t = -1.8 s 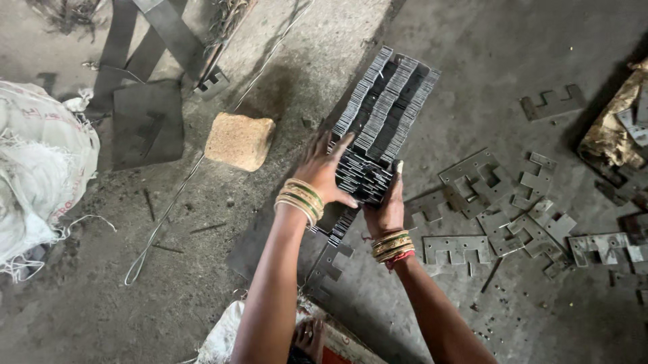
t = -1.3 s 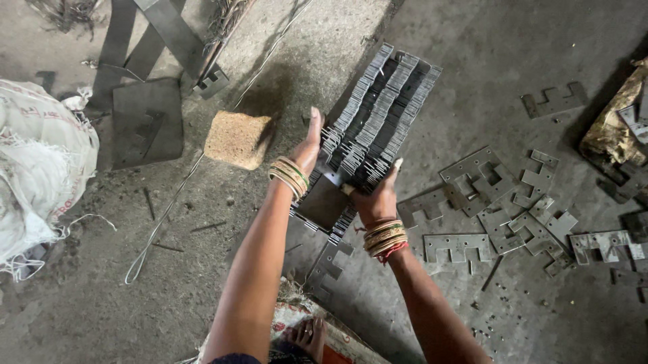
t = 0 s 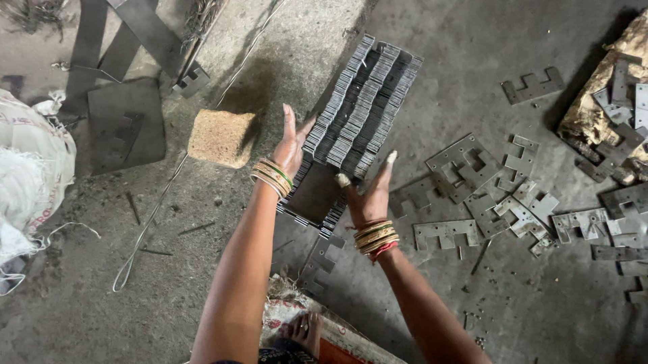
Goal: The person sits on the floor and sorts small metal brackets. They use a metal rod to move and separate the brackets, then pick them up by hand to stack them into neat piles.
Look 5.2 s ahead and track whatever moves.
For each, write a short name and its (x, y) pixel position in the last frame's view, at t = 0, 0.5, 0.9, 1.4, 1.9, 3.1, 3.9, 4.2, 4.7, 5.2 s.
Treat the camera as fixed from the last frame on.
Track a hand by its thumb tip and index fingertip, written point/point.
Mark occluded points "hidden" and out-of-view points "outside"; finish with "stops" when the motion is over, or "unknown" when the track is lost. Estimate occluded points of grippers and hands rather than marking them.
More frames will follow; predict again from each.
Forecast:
left hand: (283, 109)/(292, 110) (276, 112)/(313, 117) (284, 102)/(299, 101) (305, 314)/(327, 290) (327, 282)/(346, 279) (470, 255)/(460, 213) (471, 252)/(460, 209) stops
right hand: (338, 176)/(394, 150) (335, 188)/(376, 149) (368, 203)/(395, 158) (520, 307)/(516, 279) outside outside outside outside outside outside

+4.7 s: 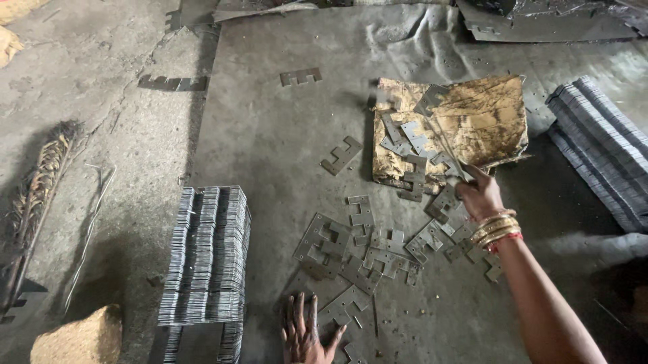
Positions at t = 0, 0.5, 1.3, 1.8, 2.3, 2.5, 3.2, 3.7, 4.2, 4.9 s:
bent two-pronged metal rod: (446, 145) (445, 169) (415, 174) (433, 199) (475, 226) (493, 276) (571, 266) (492, 169) (426, 151) (429, 280)
worn brown cardboard sheet: (451, 129) (451, 129) (451, 129) (451, 129) (451, 129) (451, 129) (465, 146) (455, 140) stops
E-shaped metal bracket: hidden (379, 99) (345, 95) (329, 94) stops
E-shaped metal bracket: (430, 99) (410, 99) (375, 106) (365, 111) stops
right hand: (456, 183)/(464, 164) (465, 215)/(466, 198) (442, 231)/(442, 209) (468, 261)/(465, 242) (503, 292)/(502, 264) (544, 344)/(534, 309) (603, 327)/(612, 301) (514, 218)/(512, 198) (446, 204)/(455, 183) (467, 334)/(468, 302)

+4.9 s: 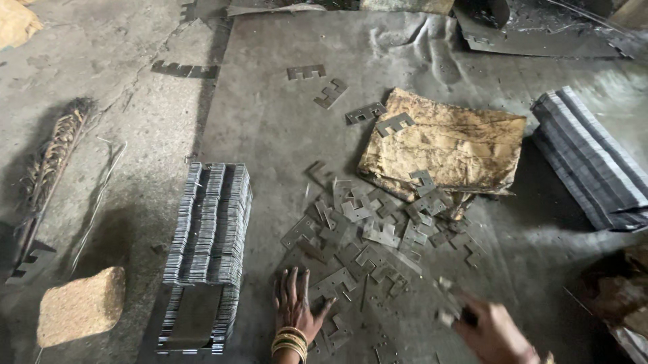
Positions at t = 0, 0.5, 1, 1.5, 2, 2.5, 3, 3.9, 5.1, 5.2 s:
bent two-pronged metal rod: (415, 268) (436, 194) (400, 155) (340, 94) (372, 197) (334, 178) (376, 243) (371, 196) (382, 267) (400, 285)
E-shaped metal bracket: (306, 72) (306, 72) (306, 72) (306, 72) (302, 143) hidden hidden hidden hidden hidden
E-shaped metal bracket: (330, 94) (330, 94) (330, 94) (330, 94) (312, 177) hidden hidden hidden hidden hidden
E-shaped metal bracket: (366, 113) (366, 113) (366, 113) (308, 158) hidden hidden hidden hidden hidden hidden
left hand: (332, 300)/(303, 270) (333, 304)/(306, 269) (332, 305)/(303, 273) (334, 309)/(301, 277) (333, 311)/(304, 278) (334, 319)/(301, 284) (327, 323)/(294, 291) (331, 325)/(294, 293) (333, 322)/(297, 287) (333, 322)/(299, 287)
right hand: (446, 318)/(449, 290) (451, 229)/(455, 212) (408, 197)/(416, 181) (345, 132)/(358, 115) (389, 270)/(402, 246) (361, 231)/(364, 211) (423, 329)/(428, 307) (388, 252)/(395, 237) (428, 348)/(429, 331) outside/(454, 355)

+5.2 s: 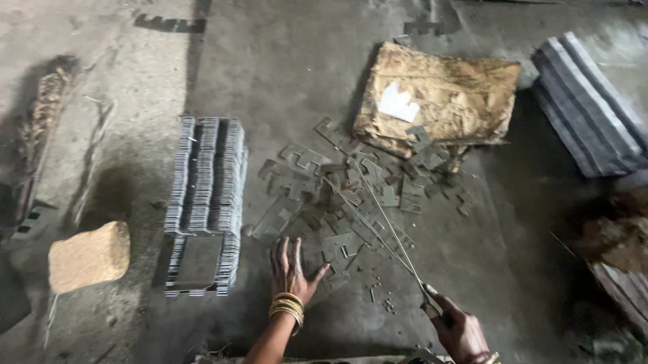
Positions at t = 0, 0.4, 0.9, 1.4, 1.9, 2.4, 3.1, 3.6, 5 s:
bent two-pronged metal rod: (390, 235) (444, 214) (418, 162) (467, 177) (412, 129) (423, 187) (434, 206) (462, 213) (367, 116)
worn brown cardboard sheet: (439, 98) (439, 98) (440, 73) (433, 82) stops
left hand: (327, 268)/(295, 238) (329, 268)/(300, 238) (331, 264)/(302, 237) (332, 265)/(303, 236) (331, 269)/(301, 240) (331, 270)/(301, 240) (337, 277)/(308, 243) (337, 278)/(308, 243) (332, 280)/(305, 248)
right hand: (429, 311)/(436, 293) (465, 295)/(468, 275) (437, 226)/(440, 211) (479, 241)/(493, 220) (420, 197)/(430, 180) (436, 255)/(448, 231) (456, 287)/(463, 261) (476, 284)/(483, 252) (384, 172)/(389, 158)

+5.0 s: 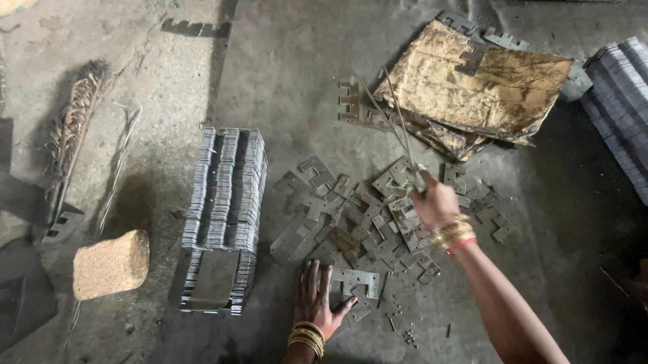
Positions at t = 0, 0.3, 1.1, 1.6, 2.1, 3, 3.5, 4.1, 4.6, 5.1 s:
bent two-pronged metal rod: (397, 126) (397, 178) (347, 221) (397, 280) (431, 294) (481, 277) (524, 311) (599, 307) stops
small stack of E-shaped metal brackets: hidden hidden hidden hidden hidden hidden hidden hidden (386, 245) (425, 278)
left hand: (352, 301)/(325, 265) (351, 299)/(323, 264) (352, 309)/(324, 269) (364, 318)/(345, 276) (367, 333)/(356, 287) (372, 330)/(360, 285) (374, 330)/(361, 286) (398, 246)/(382, 223) (388, 246)/(379, 243) (415, 289)/(408, 282)
right hand: (413, 188)/(419, 173) (413, 230)/(415, 212) (392, 288)/(392, 266) (443, 346)/(443, 318) outside/(504, 343) outside/(515, 356) outside (473, 293)/(486, 268) (445, 271)/(456, 256) (449, 298)/(446, 285)

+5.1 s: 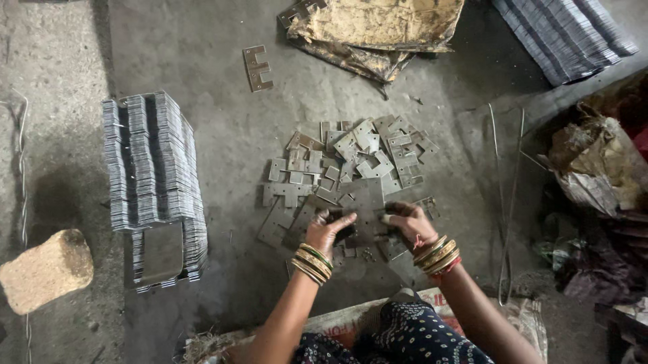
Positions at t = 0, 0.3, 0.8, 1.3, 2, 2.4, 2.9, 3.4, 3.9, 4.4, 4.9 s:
small stack of E-shaped metal brackets: (361, 205) (360, 209) (336, 237) (337, 240) (349, 235) (347, 234) (352, 237) (317, 237) (312, 240) (312, 243) (319, 244)
left hand: (351, 218)/(345, 213) (335, 210)/(346, 214) (308, 214)/(322, 219) (304, 227)/(324, 224) (318, 218)/(352, 221) (310, 217)/(339, 217) (319, 211)/(355, 215) (283, 223)/(311, 219) (278, 227)/(310, 226) (273, 232)/(307, 227) (271, 241)/(300, 234)
right hand: (386, 217)/(383, 206) (377, 223)/(384, 214) (380, 239)/(391, 218) (388, 237)/(384, 217) (404, 190)/(413, 179) (416, 191)/(422, 175) (406, 209)/(400, 191) (353, 215)/(351, 194) (342, 225)/(343, 209) (363, 228)/(345, 213) (361, 220)/(347, 202)

